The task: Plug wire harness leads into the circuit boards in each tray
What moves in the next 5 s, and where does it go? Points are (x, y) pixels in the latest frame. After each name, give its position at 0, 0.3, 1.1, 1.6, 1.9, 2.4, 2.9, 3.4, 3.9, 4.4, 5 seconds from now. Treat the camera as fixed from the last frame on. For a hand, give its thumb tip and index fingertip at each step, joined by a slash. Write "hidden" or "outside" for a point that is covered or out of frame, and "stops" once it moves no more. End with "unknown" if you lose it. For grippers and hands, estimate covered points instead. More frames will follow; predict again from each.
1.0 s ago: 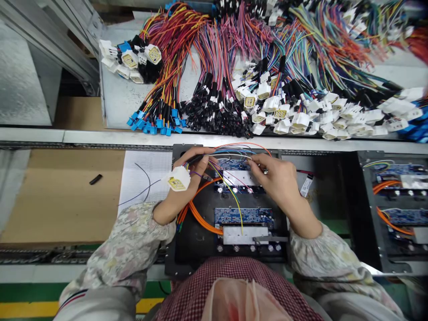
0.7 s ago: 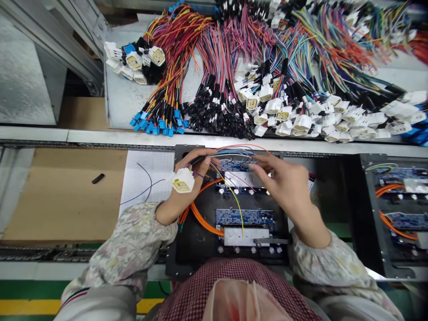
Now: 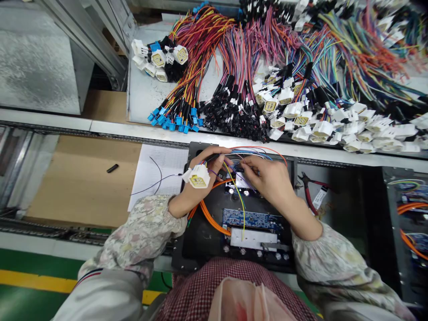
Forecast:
right hand: (244, 166)/(240, 165) (243, 166)/(238, 166) (248, 170)/(244, 170) (237, 164)/(232, 166) (239, 181)/(238, 179) (281, 164)/(279, 163) (280, 163)/(277, 162) (277, 163)/(274, 161) (279, 163)/(274, 162) (278, 167)/(275, 168) (252, 166)/(248, 164)

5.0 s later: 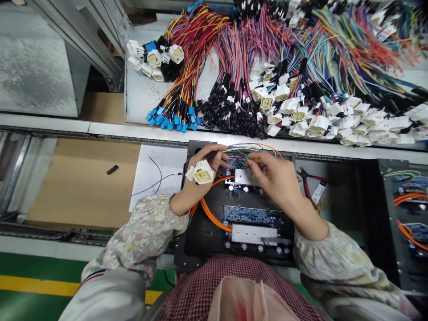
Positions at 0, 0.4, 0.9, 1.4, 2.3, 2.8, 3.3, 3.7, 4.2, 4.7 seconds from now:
wire harness with white connectors: (215, 154) (215, 154) (216, 154) (224, 152) (227, 147) (228, 147) (230, 147) (237, 147) (240, 147) (222, 152)
left hand: (225, 154)/(228, 150) (225, 155)/(228, 151) (225, 154)/(228, 150) (224, 157)/(230, 150) (214, 162)/(228, 150) (215, 162)/(227, 150) (224, 168)/(236, 152) (236, 177)/(250, 162) (234, 178)/(246, 163) (237, 148)/(247, 133)
right hand: (251, 162)/(247, 161) (244, 162)/(242, 162) (256, 162)/(253, 159) (274, 165)/(272, 165) (278, 160)/(276, 159) (274, 168)/(271, 168) (271, 167)/(266, 168) (277, 159)/(272, 159) (277, 160)/(272, 159) (275, 103)/(271, 104)

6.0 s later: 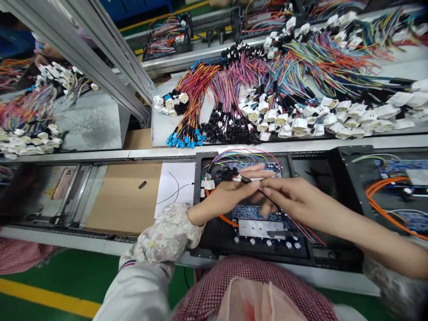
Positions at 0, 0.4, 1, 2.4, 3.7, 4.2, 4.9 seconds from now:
wire harness with black connectors: (253, 183) (240, 179) (220, 163) stops
left hand: (259, 181)/(269, 175) (245, 178)/(247, 177) (222, 160)/(228, 156) (224, 160)/(229, 156) (224, 157)/(227, 153) (223, 159)/(227, 155) (224, 158)/(228, 156)
right hand: (264, 189)/(261, 201) (257, 186)/(258, 196) (253, 166)/(250, 167) (246, 166)/(243, 166) (268, 166)/(269, 161) (248, 166)/(245, 165) (250, 169)/(250, 170)

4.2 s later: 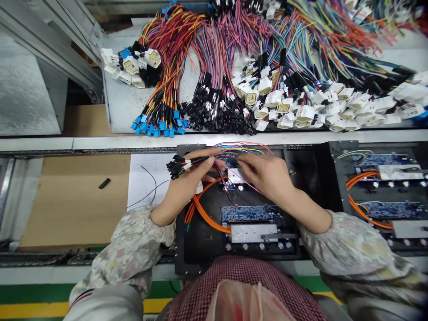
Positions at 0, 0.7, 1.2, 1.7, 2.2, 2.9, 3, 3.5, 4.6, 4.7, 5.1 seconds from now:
wire harness with black connectors: (210, 159) (209, 159) (210, 160) (206, 158) (209, 159) (204, 158) (203, 159) stops
right hand: (242, 163)/(236, 161) (248, 170)/(245, 170) (239, 164)/(234, 164) (270, 170)/(274, 175) (263, 165)/(258, 162) (255, 166)/(251, 165) (252, 166)/(248, 165) (251, 166)/(246, 166) stops

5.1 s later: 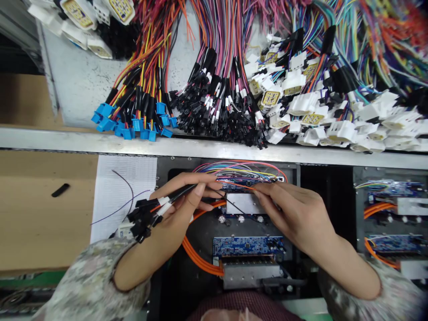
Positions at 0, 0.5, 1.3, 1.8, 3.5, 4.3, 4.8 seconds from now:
wire harness with blue connector: hidden hidden hidden hidden (279, 199) (204, 202) (201, 196)
left hand: (209, 180)/(215, 180) (209, 181)/(216, 181) (210, 184)/(213, 178) (208, 186)/(213, 179) outside/(268, 266) (205, 223)/(209, 206) (203, 217)/(210, 201)
right hand: (259, 195)/(251, 195) (259, 195)/(251, 195) (257, 201)/(249, 195) (244, 190)/(237, 183) (279, 184)/(268, 173) (243, 193)/(235, 184) (237, 188)/(229, 178)

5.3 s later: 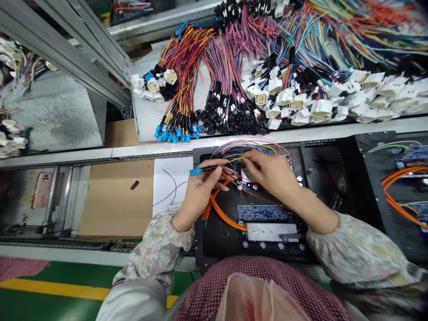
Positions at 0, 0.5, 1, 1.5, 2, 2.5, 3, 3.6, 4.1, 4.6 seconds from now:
left hand: (223, 168)/(227, 163) (218, 165)/(221, 161) (224, 164)/(222, 156) (226, 162)/(221, 154) (229, 162)/(222, 153) (227, 163)/(220, 156) (224, 164)/(220, 159) (223, 164)/(220, 158) (222, 165)/(216, 162) (229, 194)/(234, 172)
right hand: (246, 161)/(241, 159) (274, 178)/(283, 186) (300, 164)/(295, 163) (300, 164)/(294, 162) (300, 162)/(294, 161) (300, 184)/(305, 193) (284, 185)/(284, 188) (303, 164)/(297, 162) (290, 182)/(293, 191) (306, 160)/(298, 158)

